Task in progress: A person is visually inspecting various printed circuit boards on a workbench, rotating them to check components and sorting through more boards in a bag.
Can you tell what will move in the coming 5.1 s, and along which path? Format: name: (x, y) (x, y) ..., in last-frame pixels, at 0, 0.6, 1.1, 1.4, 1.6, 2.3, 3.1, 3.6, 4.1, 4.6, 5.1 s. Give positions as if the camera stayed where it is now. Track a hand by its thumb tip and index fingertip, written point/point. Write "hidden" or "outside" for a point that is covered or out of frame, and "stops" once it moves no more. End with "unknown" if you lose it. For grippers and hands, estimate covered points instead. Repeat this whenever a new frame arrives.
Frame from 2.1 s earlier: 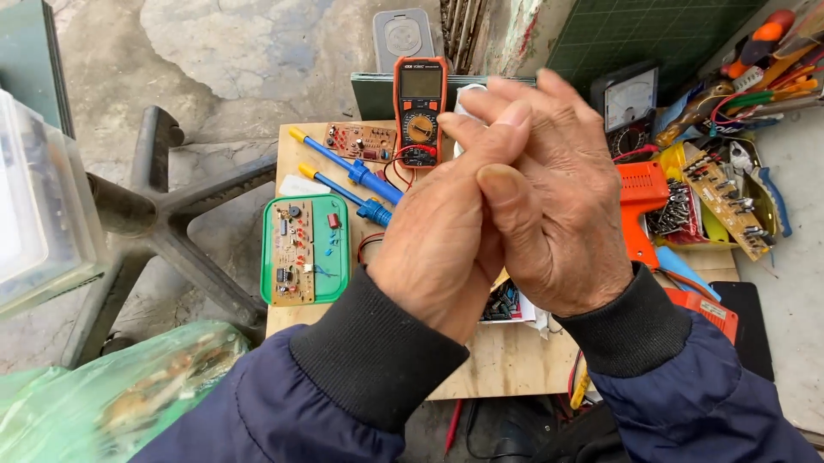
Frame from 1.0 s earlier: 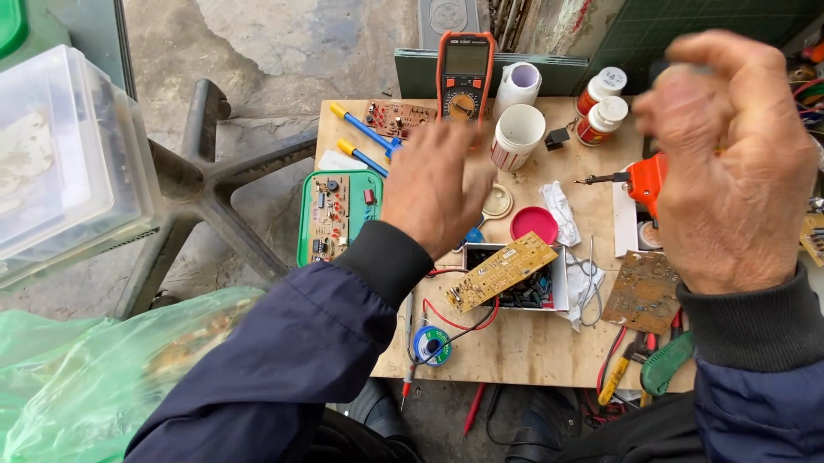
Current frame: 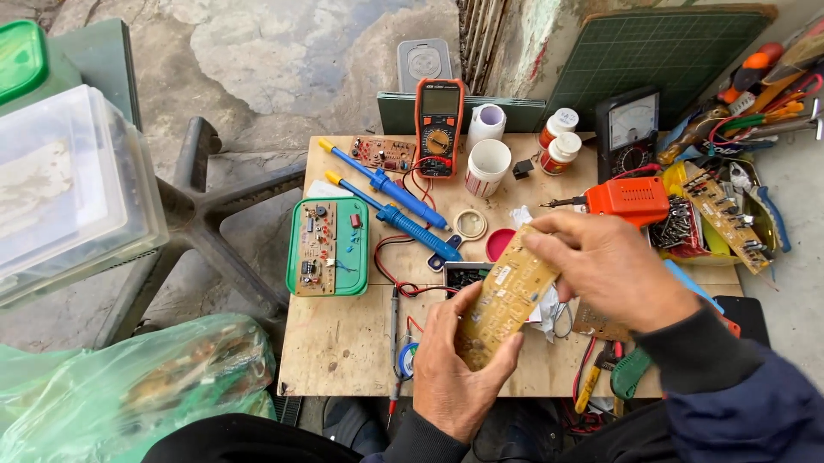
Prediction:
long yellow circuit board: (507, 296) (551, 294) (551, 301) (551, 305) (551, 306) (554, 307) (556, 314) (557, 314) (557, 313) (554, 315) (544, 317)
left hand: (516, 339)/(476, 285) (484, 348)/(477, 317) (476, 342)/(481, 322) (480, 342)/(482, 329) (481, 343)/(484, 331) (467, 341)/(486, 326) (475, 343)/(486, 328) (479, 345)/(490, 328) (479, 345)/(489, 327) (474, 346)/(486, 328) (542, 355)/(514, 317)
right hand: (527, 240)/(520, 245) (604, 245)/(591, 246) (599, 251)/(591, 259) (597, 256)/(590, 264) (598, 257)/(590, 264) (601, 256)/(593, 264) (602, 268)/(595, 278) (602, 267)/(595, 275) (604, 264)/(598, 267) (600, 266)/(597, 266) (568, 279)/(567, 278)

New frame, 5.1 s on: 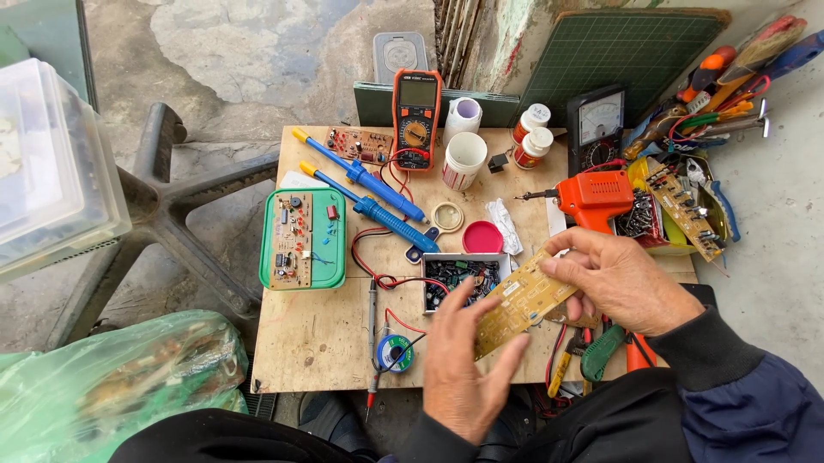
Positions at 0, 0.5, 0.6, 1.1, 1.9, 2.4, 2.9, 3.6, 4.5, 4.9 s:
long yellow circuit board: (521, 302) (512, 314) (514, 313) (516, 315) (517, 316) (513, 308) (516, 306) (523, 262) (522, 271) (522, 271)
left hand: (520, 339)/(493, 303) (521, 335)/(514, 329) (522, 336)/(516, 330) (522, 337)/(513, 335) (525, 344)/(512, 329) (514, 332)/(501, 326) (518, 337)/(507, 331) (173, 343)/(225, 339) (107, 447)/(153, 435) outside
right hand: (543, 265)/(542, 265) (522, 284)/(518, 289) (524, 284)/(520, 290) (524, 285)/(522, 291) (527, 284)/(523, 290) (530, 291)/(526, 288) (531, 290)/(526, 286) (528, 217)/(510, 209) (554, 221)/(533, 176) unknown

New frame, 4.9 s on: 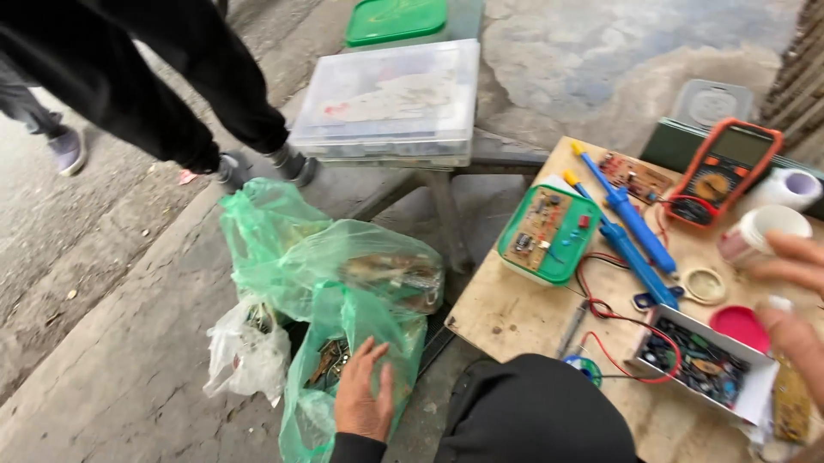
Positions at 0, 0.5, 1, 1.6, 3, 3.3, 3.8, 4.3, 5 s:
long brown circuit board with components: hidden hidden hidden hidden (377, 369) (377, 369) (367, 363) (317, 402) (669, 322)
left hand: (389, 367)/(388, 348) (292, 400)/(278, 389) (378, 402)/(361, 397) (360, 405)/(338, 385) (353, 391)/(345, 383) (367, 396)/(352, 384) (359, 389)/(349, 385) (295, 422)/(296, 413) (610, 335)/(616, 320)

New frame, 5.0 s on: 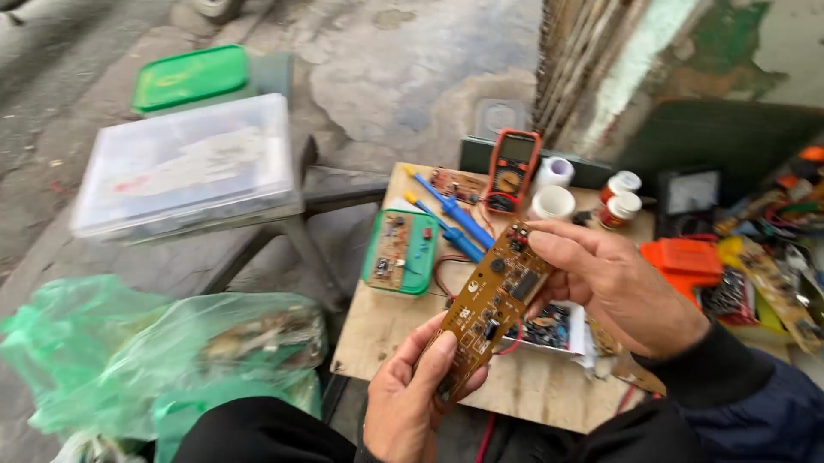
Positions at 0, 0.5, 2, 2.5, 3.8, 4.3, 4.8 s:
long brown circuit board with components: (489, 309) (555, 303) (522, 302) (528, 305) stops
left hand: (447, 340)/(454, 320) (542, 315)/(549, 300) (511, 333)/(514, 306) (515, 335)/(518, 310) stops
right hand: (538, 238)/(503, 246) (588, 219)/(569, 223) (543, 306)/(542, 300) (548, 297)/(536, 302) (545, 309)/(536, 308) (545, 315)/(536, 310) (546, 319)/(540, 313)

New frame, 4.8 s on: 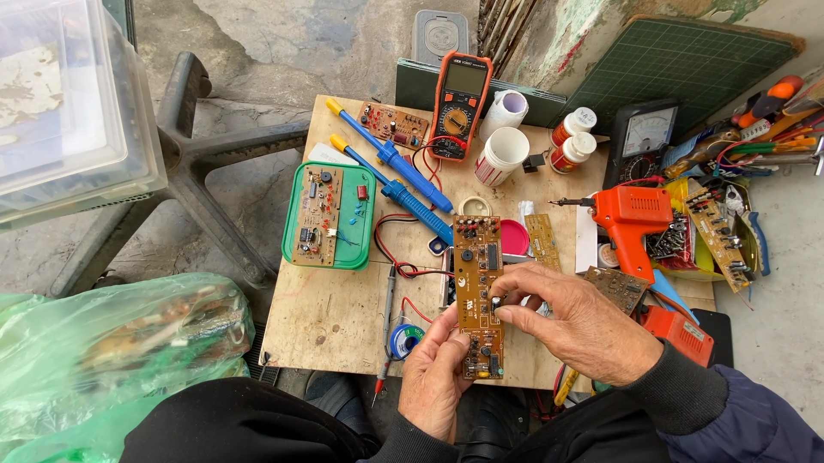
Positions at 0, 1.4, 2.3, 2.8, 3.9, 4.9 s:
long brown circuit board with components: (479, 297) (475, 298) (476, 305) (507, 311) (503, 307) (458, 289)
left hand: (464, 334)/(466, 301) (462, 335)/(466, 299) (461, 337)/(463, 305) (485, 346)/(490, 310) (479, 345)/(479, 312) (437, 327)/(436, 308)
right hand: (501, 312)/(494, 305) (495, 319)/(495, 304) (495, 320)/(493, 308) (515, 264)/(495, 248) (522, 257)/(503, 235) (553, 247)/(547, 214)

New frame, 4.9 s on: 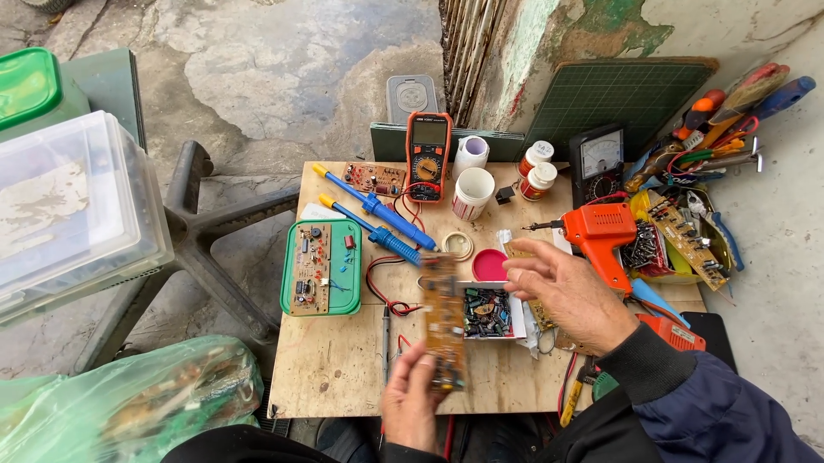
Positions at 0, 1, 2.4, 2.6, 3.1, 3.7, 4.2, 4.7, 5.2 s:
long brown circuit board with components: (443, 322) (441, 303) (467, 313) stops
wide brown rectangular circuit board: (575, 340) (575, 340) (575, 340) (575, 340) (590, 320) (448, 263) (312, 377) (336, 358) (336, 358)
left hand: (429, 361)/(427, 342) (436, 332)/(437, 321) (414, 349)/(422, 327) (420, 296)/(428, 303) (467, 305)/(470, 296) (395, 265)/(399, 246) (294, 386)/(293, 384) unknown
right hand: (514, 272)/(509, 242) (614, 283)/(589, 272) (535, 327)/(550, 307) (561, 373)/(572, 397) (591, 343)/(605, 341) (470, 290)/(467, 283) (574, 312)/(568, 300) (639, 451)/(619, 462) outside

